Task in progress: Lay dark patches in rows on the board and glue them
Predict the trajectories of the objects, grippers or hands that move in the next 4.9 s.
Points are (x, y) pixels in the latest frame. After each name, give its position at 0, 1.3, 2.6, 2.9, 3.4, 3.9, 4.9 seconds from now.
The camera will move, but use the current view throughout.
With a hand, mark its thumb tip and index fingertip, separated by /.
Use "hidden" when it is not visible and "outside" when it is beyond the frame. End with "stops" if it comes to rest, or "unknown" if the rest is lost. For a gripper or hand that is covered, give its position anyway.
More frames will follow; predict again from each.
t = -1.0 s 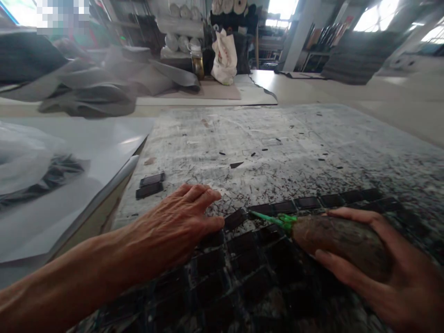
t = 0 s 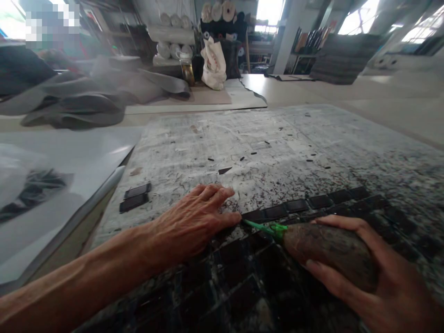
brown glue bottle with green nozzle: (324, 249) (348, 252) (366, 249) (369, 247) (377, 243) (380, 242) (384, 244)
left hand: (215, 219)/(241, 220) (218, 216)/(242, 224) (224, 216)/(238, 224) (227, 214)/(241, 223) (222, 214)/(244, 222) (234, 214)/(246, 217) (276, 206)/(271, 202)
right hand: (314, 251)/(319, 230) (338, 253)/(345, 233) (357, 250)/(364, 233) (360, 246)/(370, 230) (366, 241)/(378, 227) (370, 242)/(379, 227) (372, 241)/(381, 228)

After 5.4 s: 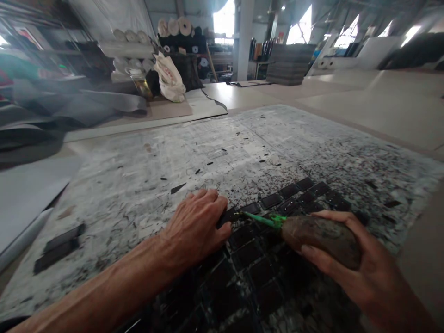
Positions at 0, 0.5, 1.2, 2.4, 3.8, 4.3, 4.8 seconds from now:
brown glue bottle with green nozzle: (315, 238) (315, 238) (326, 234) (335, 231) (348, 222) (352, 221) (359, 216)
left hand: (226, 221)/(221, 220) (224, 219)/(220, 217) (223, 218)/(220, 217) (225, 219)/(220, 219) (218, 210)/(222, 218) unknown
right hand: (306, 240)/(315, 222) (304, 237)/(313, 223) (317, 237)/(326, 220) (325, 234)/(332, 217) (339, 224)/(348, 212) (345, 222)/(352, 210) (352, 218)/(360, 208)

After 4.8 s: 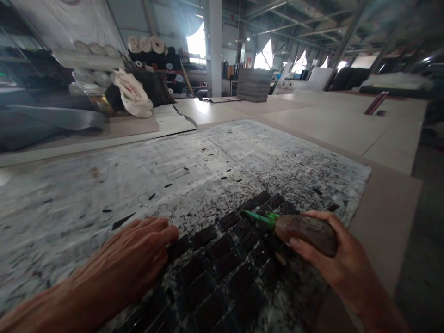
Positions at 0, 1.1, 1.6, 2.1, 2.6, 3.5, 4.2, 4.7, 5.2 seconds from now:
brown glue bottle with green nozzle: (302, 231) (306, 223) (307, 221) (310, 219) (314, 219) (314, 216) (317, 216) (319, 213) (321, 211)
left hand: (161, 246)/(169, 256) (169, 239)/(177, 240) (168, 238)/(176, 239) (158, 240)/(174, 238) (187, 218)/(203, 225) (233, 212)/(244, 219) (235, 211)/(244, 219) stops
right hand: (295, 235)/(304, 222) (300, 226)/(309, 213) (300, 222)/(309, 211) (304, 221)/(314, 211) (308, 220)/(315, 210) (309, 218)/(315, 209) (311, 217)/(318, 207) (314, 214)/(320, 206) (315, 211)/(323, 203)

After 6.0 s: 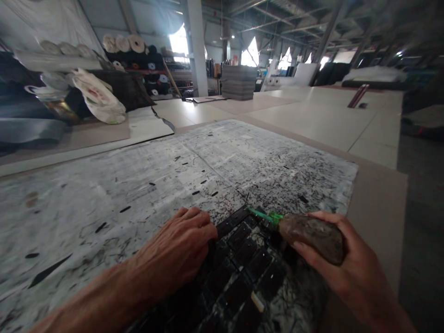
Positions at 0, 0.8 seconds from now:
brown glue bottle with green nozzle: (307, 234) (318, 234)
right hand: (300, 238)/(309, 221) (308, 239)/(319, 219)

